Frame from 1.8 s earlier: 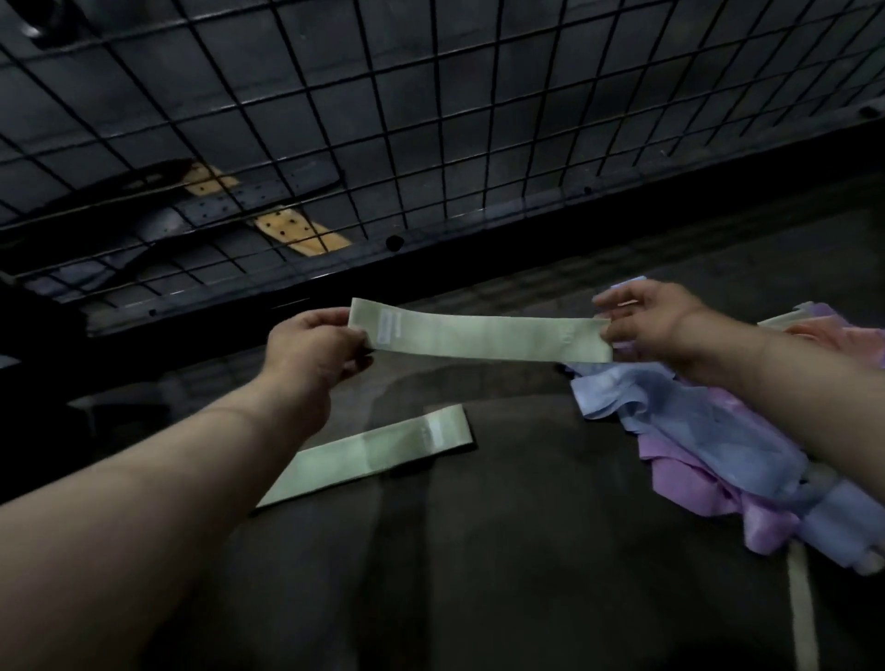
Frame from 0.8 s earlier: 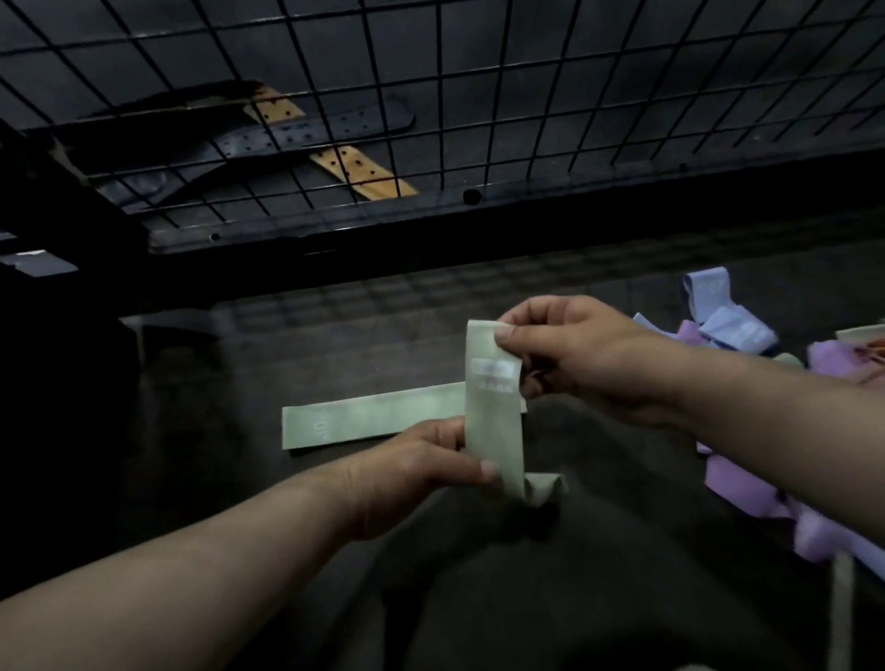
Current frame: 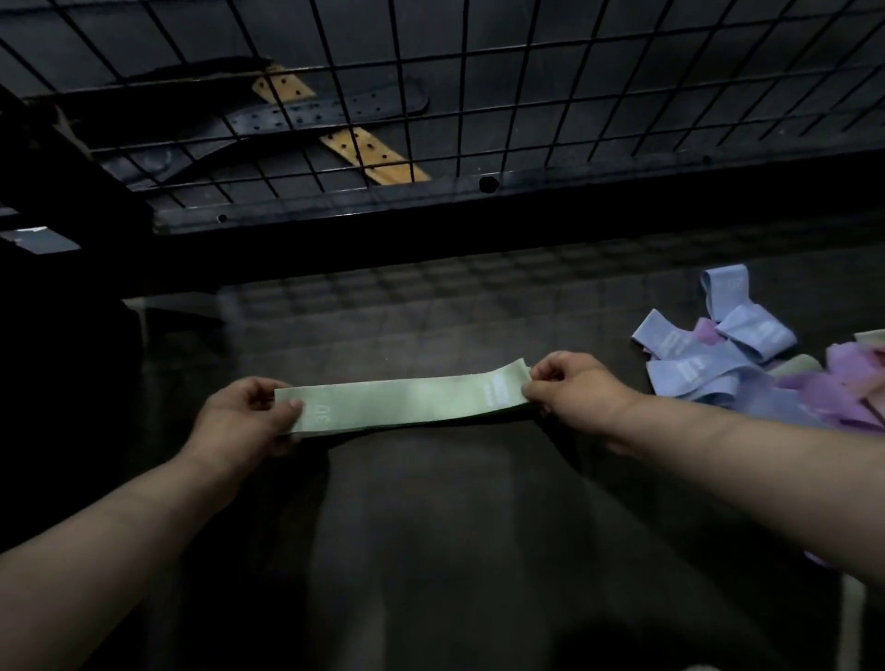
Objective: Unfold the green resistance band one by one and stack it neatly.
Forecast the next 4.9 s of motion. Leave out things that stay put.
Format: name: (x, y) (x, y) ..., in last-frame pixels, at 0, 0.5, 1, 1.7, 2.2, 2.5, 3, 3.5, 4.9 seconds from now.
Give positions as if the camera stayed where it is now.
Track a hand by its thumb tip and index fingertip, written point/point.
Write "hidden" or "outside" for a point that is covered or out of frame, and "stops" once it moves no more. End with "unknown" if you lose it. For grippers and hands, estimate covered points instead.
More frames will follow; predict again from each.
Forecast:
green resistance band: (408, 403) (411, 401) (413, 402) (416, 403) (423, 402) (430, 400) (570, 396) stops
green resistance band: (795, 367) (795, 367) (795, 367) (795, 367) (795, 367) (795, 367) (795, 367) hidden (715, 302)
bunch of blue resistance bands: (719, 367) (719, 367) (719, 367) (719, 367) (719, 367) (719, 367) outside outside (879, 264)
left hand: (298, 406)/(294, 400) (311, 412)/(287, 380) (309, 445)/(303, 390) (321, 449)/(317, 379) (320, 456)/(325, 396) (383, 427)/(377, 384) (650, 461)/(657, 363) (711, 348)/(725, 331) (703, 371)/(700, 361)
right hand: (524, 390)/(530, 388) (517, 407)/(528, 355) (523, 413)/(512, 357) (519, 420)/(510, 348) (515, 412)/(499, 349) (593, 405)/(591, 351) (735, 406)/(728, 353) (810, 374)/(783, 341) (863, 217)/(876, 170)

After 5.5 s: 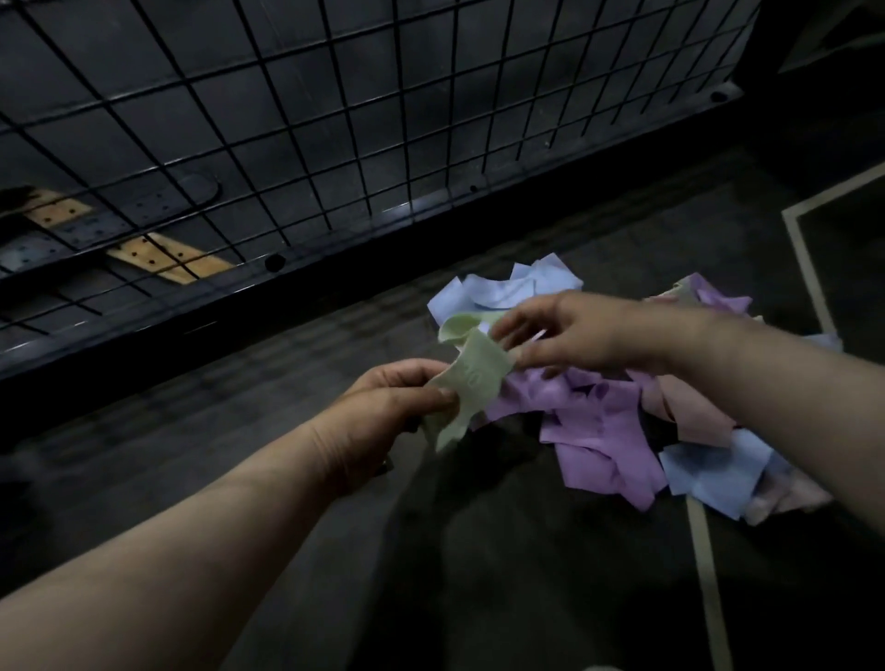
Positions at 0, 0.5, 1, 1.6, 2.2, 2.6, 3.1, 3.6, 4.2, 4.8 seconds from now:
green resistance band: (470, 376) (472, 372) (480, 266) (506, 289) (518, 310) (500, 324) (504, 489) (517, 495) (392, 422) (227, 480)
left hand: (456, 401)/(473, 384) (476, 392)/(482, 363) (463, 405)/(471, 379) (432, 393)/(422, 377) (421, 385)/(427, 360) (397, 389)/(395, 321) (435, 424)/(442, 403) (484, 454)/(448, 415) (365, 504)/(395, 474) (74, 563)/(78, 558)
right hand: (513, 363)/(490, 337) (491, 327)/(487, 323) (539, 149)/(534, 134) (605, 177)/(605, 171) (624, 228)/(621, 211) (620, 281)/(602, 266) (543, 467)/(530, 455) (448, 428)/(464, 431) (339, 361)/(329, 351) (340, 420)/(347, 409)

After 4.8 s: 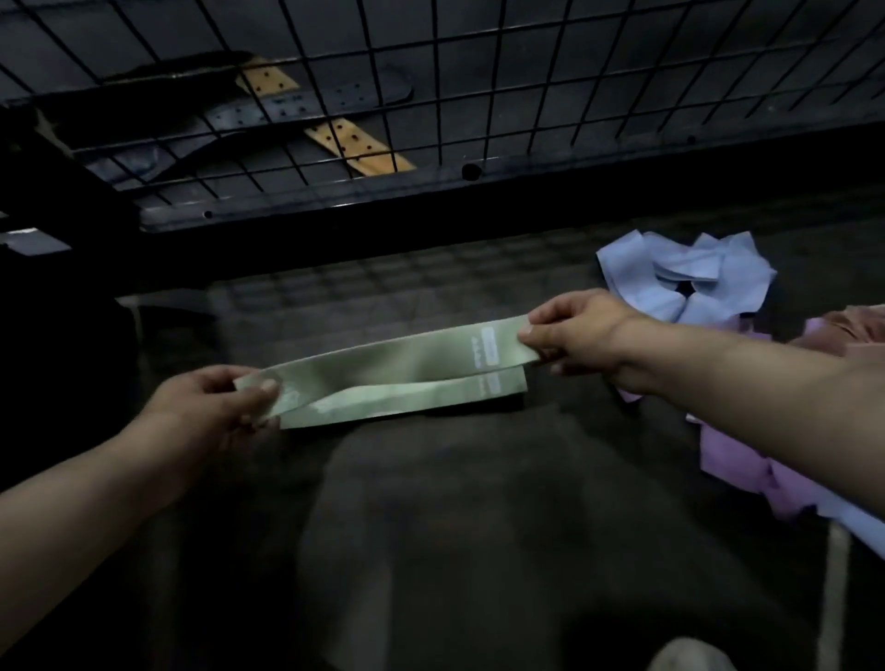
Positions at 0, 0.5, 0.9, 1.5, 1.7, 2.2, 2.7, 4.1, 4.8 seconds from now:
green resistance band: (390, 362) (401, 390) (403, 391) (406, 390) (408, 390) (409, 390) (410, 389) (405, 389) (402, 389)
left hand: (281, 388)/(277, 387) (291, 396)/(282, 391) (297, 404)/(280, 385) (309, 432)/(304, 374) (315, 435)/(314, 375) (317, 429)/(316, 373) (366, 444)/(372, 376) (280, 393)/(280, 403) (290, 389)/(261, 398)
right hand: (516, 337)/(526, 329) (510, 360)/(518, 349) (503, 373)/(518, 350) (500, 403)/(489, 333) (493, 399)/(480, 343) (491, 397)/(482, 352) (461, 421)/(443, 352) (516, 366)/(526, 375) (517, 366)/(533, 370)

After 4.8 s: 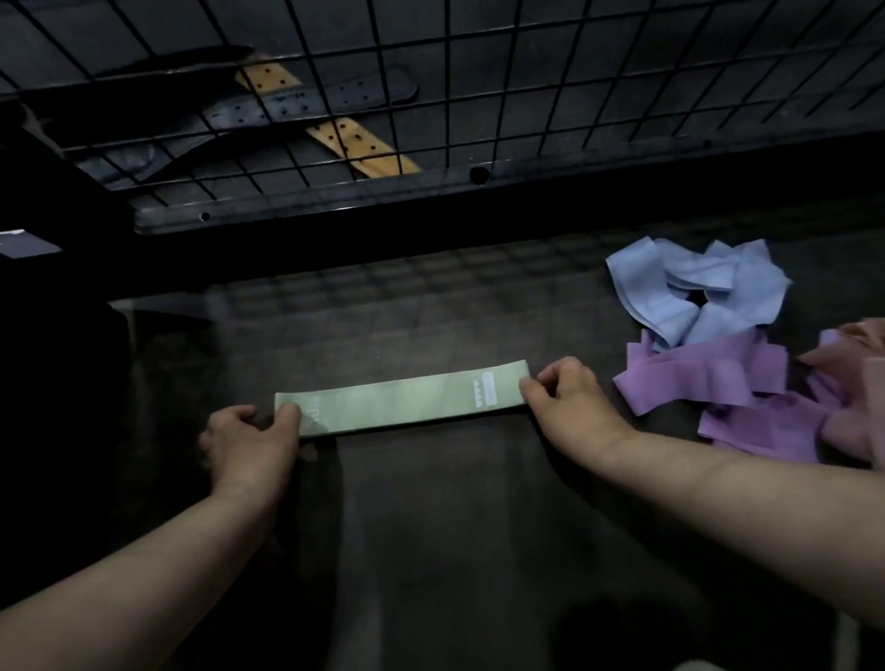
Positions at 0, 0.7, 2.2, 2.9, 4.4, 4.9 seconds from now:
green resistance band: hidden hidden hidden outside (405, 437) (398, 395)
bunch of blue resistance bands: (698, 288) (692, 287) (673, 279) stops
bunch of purple resistance bands: (726, 387) (789, 363) (824, 400) stops
bunch of pink resistance bands: (850, 380) (850, 380) (767, 417) (747, 370) stops
left hand: (288, 400)/(258, 409) (702, 438)/(704, 299) (796, 399)/(813, 384) (796, 402)/(830, 364) (303, 440)/(288, 450) (283, 394)/(272, 382)
right hand: (523, 378)/(539, 382) (691, 379)/(680, 343) (791, 358)/(779, 364) outside (537, 414)/(541, 407) (523, 374)/(518, 347)

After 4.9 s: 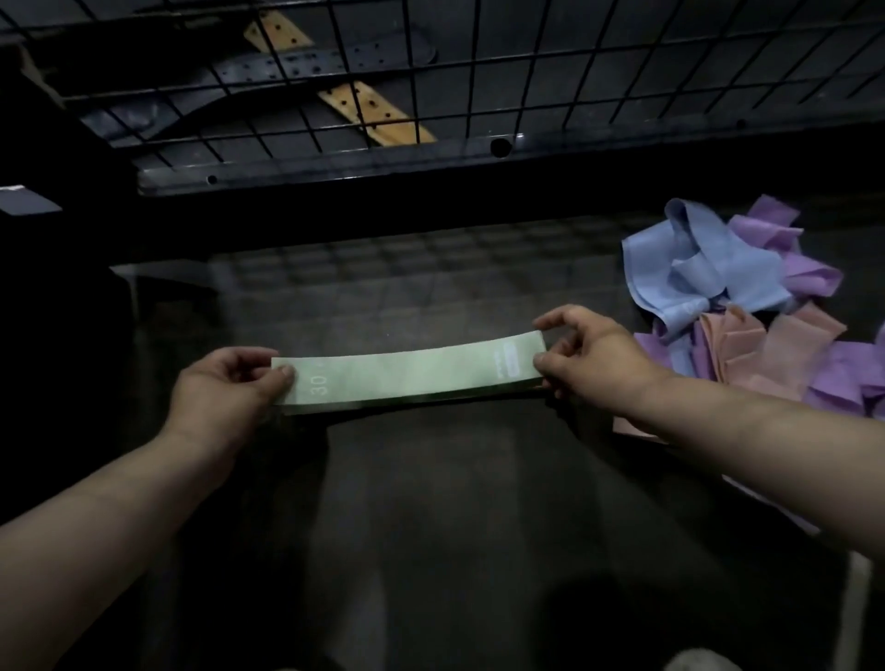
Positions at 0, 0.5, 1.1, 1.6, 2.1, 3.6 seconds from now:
left hand: (292, 368)/(281, 355) (303, 375)/(288, 356) (314, 422)/(320, 359) (287, 369)/(287, 371) (300, 379)/(287, 373) (364, 423)/(371, 389)
right hand: (540, 358)/(536, 330) (534, 371)/(537, 336) (531, 402)/(521, 324) (535, 356)/(545, 369) (542, 357)/(549, 359) (496, 405)/(486, 374)

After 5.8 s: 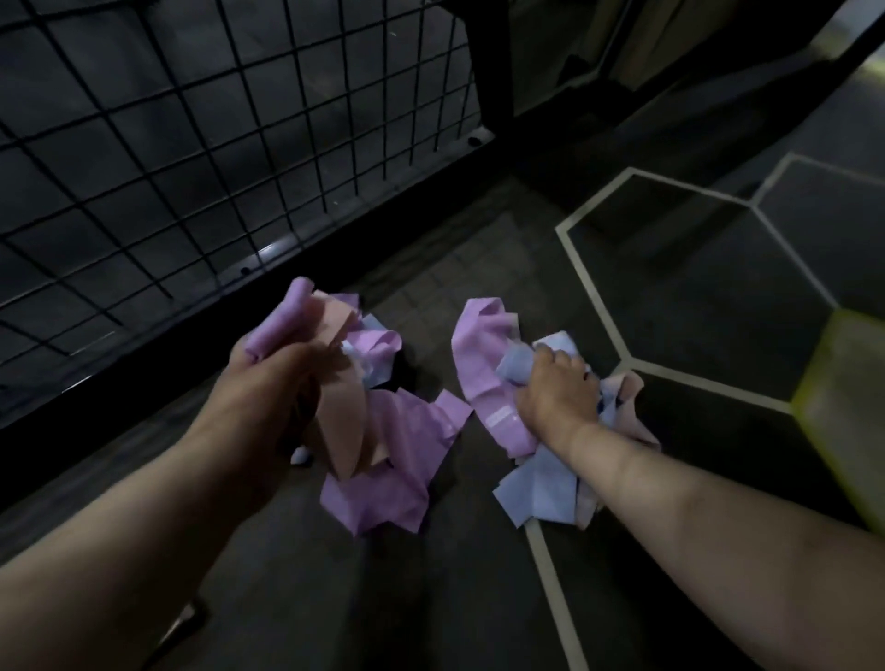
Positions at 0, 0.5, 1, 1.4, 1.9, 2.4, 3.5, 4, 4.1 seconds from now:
green resistance band: hidden (431, 435) (426, 429) (415, 308) (326, 337) (156, 508) outside outside outside
bunch of pink resistance bands: (339, 387) (344, 463) stops
bunch of blue resistance bands: (550, 415) (494, 472) (454, 487) stops
left hand: (342, 353)/(342, 308) (371, 428)/(369, 388) (380, 461)/(383, 432) (363, 447)/(366, 410) (319, 434)/(334, 415) outside/(42, 653) outside outside outside
right hand: (520, 387)/(540, 346) (431, 413)/(436, 414) (420, 393)/(419, 380) (442, 268)/(438, 259) (358, 229)/(315, 225) (286, 358)/(274, 347) outside outside outside

